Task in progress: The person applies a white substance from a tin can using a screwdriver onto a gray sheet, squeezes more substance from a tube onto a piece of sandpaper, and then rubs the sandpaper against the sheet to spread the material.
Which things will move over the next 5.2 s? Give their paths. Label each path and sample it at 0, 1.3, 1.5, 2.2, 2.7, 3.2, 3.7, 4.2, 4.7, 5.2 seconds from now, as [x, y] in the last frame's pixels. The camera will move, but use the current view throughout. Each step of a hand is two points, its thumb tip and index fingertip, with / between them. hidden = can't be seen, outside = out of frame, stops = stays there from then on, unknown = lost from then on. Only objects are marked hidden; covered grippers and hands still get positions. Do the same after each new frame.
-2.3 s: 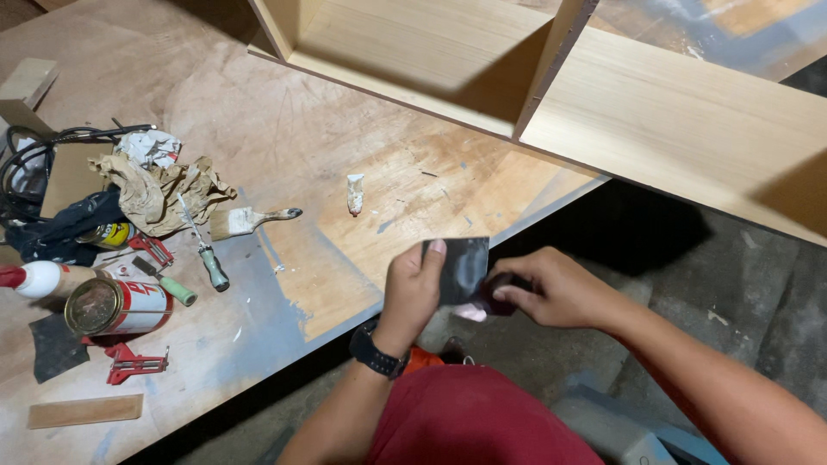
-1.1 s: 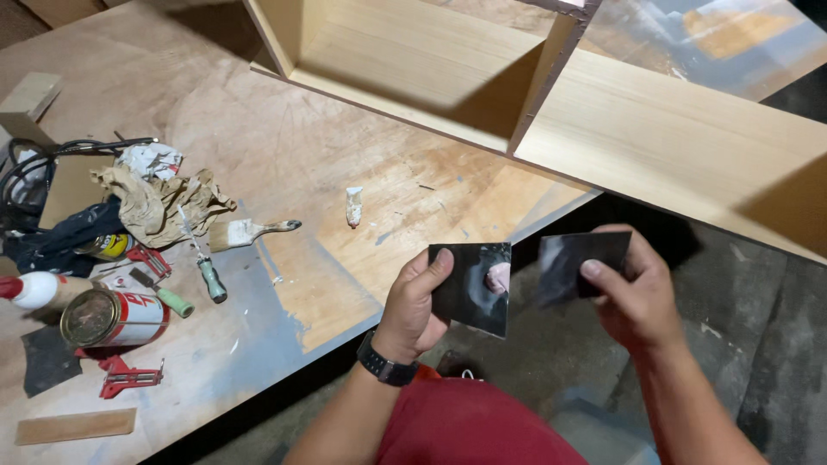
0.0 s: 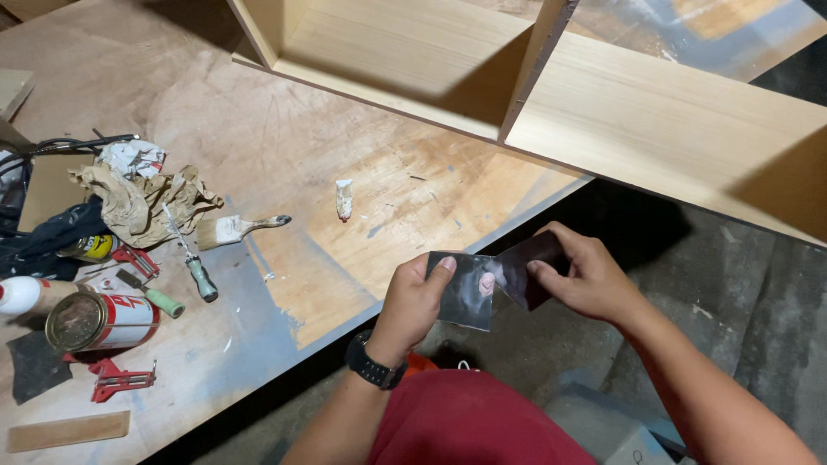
gray metal scraper sheet with pink putty: [463, 289] [473, 275] [484, 273] [470, 283] [468, 283] [465, 278] [465, 284] [463, 280] [467, 284] [467, 288]
dark gray metal scraper sheet: [530, 269] [522, 288] [539, 273] [551, 266] [532, 284] [514, 291] [517, 286] [525, 285] [516, 290] [531, 289]
left hand: [453, 260]/[464, 273] [453, 259]/[466, 259] [458, 257]/[473, 253] [457, 256]/[472, 266] [445, 269]/[458, 273] [439, 275]/[448, 273] [448, 271]/[456, 270] [449, 268]/[457, 269] [459, 270]/[465, 271] [457, 272]/[463, 274]
right hand: [538, 271]/[530, 255] [533, 330]/[515, 307] [543, 351]/[530, 294] [559, 272]/[557, 249] [544, 286]/[537, 270] [534, 314]/[497, 304] [543, 307]/[498, 302] [555, 306]/[506, 302] [538, 310]/[497, 309] [561, 313]/[512, 307]

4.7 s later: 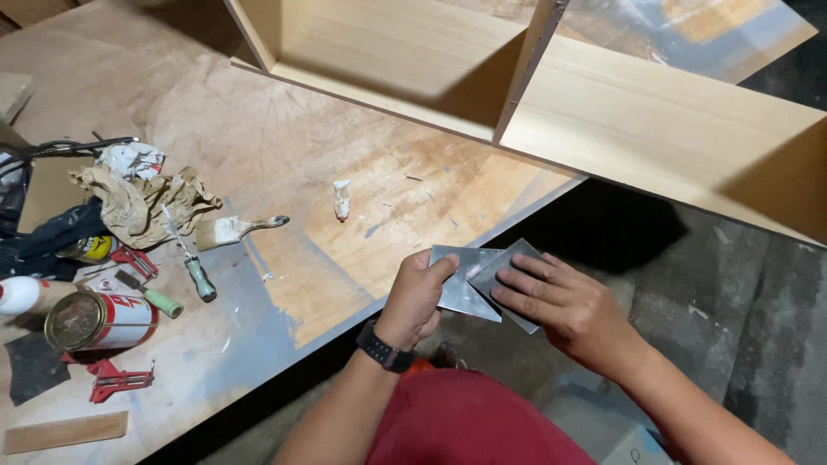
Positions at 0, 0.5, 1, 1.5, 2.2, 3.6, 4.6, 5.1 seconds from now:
gray metal scraper sheet with pink putty: [465, 280] [465, 284] [464, 286] [466, 290] [468, 294] [510, 207] [547, 208] [545, 216]
dark gray metal scraper sheet: [513, 283] [528, 282] [517, 288] [514, 293] [519, 297] [556, 194] [618, 161] [623, 169]
left hand: [457, 267]/[464, 268] [455, 269]/[461, 271] [455, 271]/[460, 271] [458, 273]/[464, 273] [447, 284]/[452, 284] [507, 195]/[511, 199] [530, 205]/[534, 206] [525, 211]/[530, 213]
right hand: [535, 302]/[495, 302] [557, 304]/[510, 299] [547, 308]/[500, 305] [532, 321]/[497, 308] [540, 336]/[505, 313] [574, 223]/[541, 214] [637, 174]/[607, 178] [647, 180]/[615, 187]

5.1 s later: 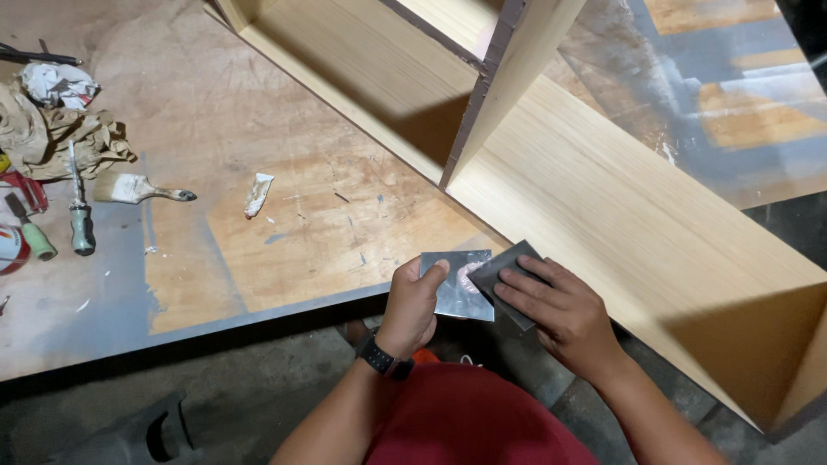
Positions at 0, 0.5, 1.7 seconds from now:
gray metal scraper sheet with pink putty: [457, 284] [457, 280] [407, 282]
dark gray metal scraper sheet: [510, 282] [495, 294] [510, 239]
left hand: [439, 271]/[445, 275] [448, 275]/[455, 269] [391, 270]/[400, 262]
right hand: [529, 306]/[496, 298] [513, 353]/[482, 322] [520, 258]/[511, 239]

